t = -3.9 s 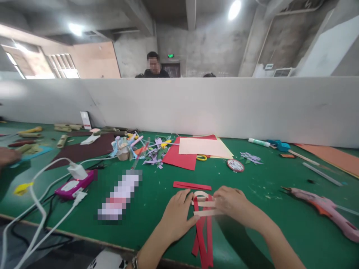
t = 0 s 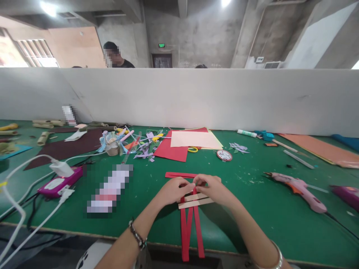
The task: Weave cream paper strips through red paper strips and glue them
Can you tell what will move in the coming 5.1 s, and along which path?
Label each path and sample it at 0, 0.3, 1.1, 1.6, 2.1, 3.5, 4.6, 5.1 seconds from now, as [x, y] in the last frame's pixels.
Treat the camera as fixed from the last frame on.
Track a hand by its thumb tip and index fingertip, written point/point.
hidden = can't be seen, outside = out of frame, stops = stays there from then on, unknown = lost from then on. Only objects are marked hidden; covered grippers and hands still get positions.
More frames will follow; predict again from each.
left hand: [194, 184]/[191, 194] [194, 186]/[192, 194] [185, 186]/[184, 193] [175, 193]/[177, 191] [174, 192]/[175, 195] [181, 212]/[180, 192] stops
right hand: [198, 188]/[194, 188] [196, 187]/[192, 186] [203, 190]/[198, 191] [196, 187]/[196, 194] [194, 187]/[195, 193] [195, 199]/[199, 206] [200, 187]/[200, 193] [201, 196]/[198, 191]

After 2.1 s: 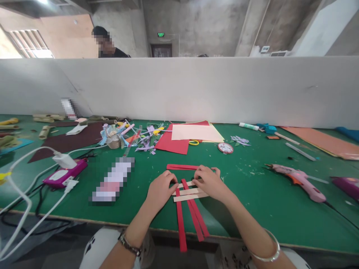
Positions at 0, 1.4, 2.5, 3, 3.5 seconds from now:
left hand: [176, 184]/[176, 187] [182, 202]/[181, 183] stops
right hand: [195, 179]/[196, 184] [196, 190]/[200, 197] [201, 179]/[201, 185] [202, 187]/[199, 183] [199, 194]/[196, 196]

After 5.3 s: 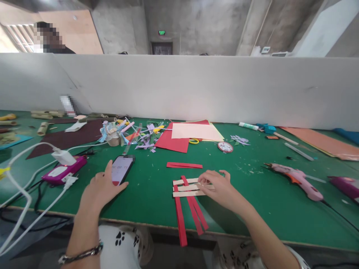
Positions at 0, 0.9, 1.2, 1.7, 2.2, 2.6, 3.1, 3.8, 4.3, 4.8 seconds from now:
left hand: [122, 175]/[108, 160] [185, 205]/[179, 181] [185, 198]/[180, 177] [185, 195]/[183, 174] [185, 192]/[184, 175] [180, 188]/[184, 175] [181, 189]/[185, 176] [180, 189]/[182, 176] [177, 188]/[181, 177] [176, 185]/[179, 175]
right hand: [199, 184]/[200, 187] [193, 233]/[188, 206] [192, 235]/[184, 207] [196, 219]/[185, 209] [195, 206]/[184, 206] [190, 215]/[180, 208] [188, 193]/[186, 176] [187, 190]/[183, 177] [191, 185]/[185, 180] [192, 180]/[190, 182]

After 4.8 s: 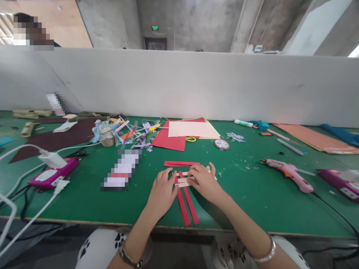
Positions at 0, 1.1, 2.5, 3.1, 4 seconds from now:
right hand: [190, 178]/[188, 180] [185, 175]/[183, 175] [182, 174]/[182, 176] [183, 174]/[186, 177] [182, 175]/[180, 175]

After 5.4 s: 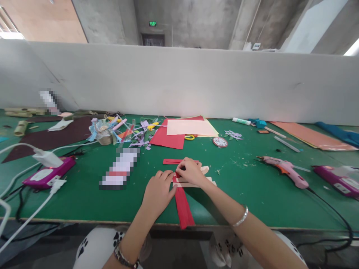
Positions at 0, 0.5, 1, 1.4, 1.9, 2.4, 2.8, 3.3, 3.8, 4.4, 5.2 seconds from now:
left hand: [174, 183]/[174, 176] [174, 183]/[175, 176] [173, 183]/[175, 175] [174, 186]/[176, 176] [174, 185]/[175, 176] [174, 185]/[175, 175] [174, 185]/[175, 175] [161, 169]/[162, 160] [136, 155]/[134, 146] [149, 165]/[149, 155] [185, 195]/[182, 174]
right hand: [178, 168]/[177, 175] [178, 170]/[176, 174] [181, 170]/[178, 171] [187, 182]/[187, 181] [188, 182]/[188, 179] [189, 177]/[191, 183] [189, 174]/[189, 179] [190, 173]/[189, 177] [190, 172]/[189, 178] [190, 173]/[188, 177] [190, 170]/[189, 174]

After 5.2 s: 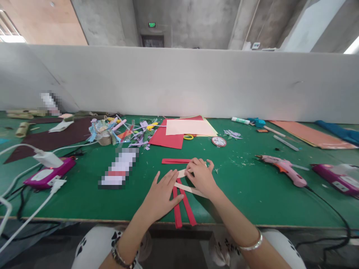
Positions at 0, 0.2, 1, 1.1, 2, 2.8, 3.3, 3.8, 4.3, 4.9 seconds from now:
left hand: [183, 194]/[181, 173] [177, 184]/[178, 172] [170, 178]/[173, 176] [170, 178]/[173, 177] [169, 182]/[173, 177] [169, 189]/[176, 185] [176, 188]/[175, 185] stops
right hand: [188, 169]/[187, 174] [188, 170]/[187, 174] [188, 170]/[187, 174] [188, 170]/[187, 174] [182, 174]/[183, 177] [180, 174]/[182, 175] [196, 192]/[194, 188] [197, 185]/[194, 186] [198, 185]/[196, 189] [196, 186]/[197, 186]

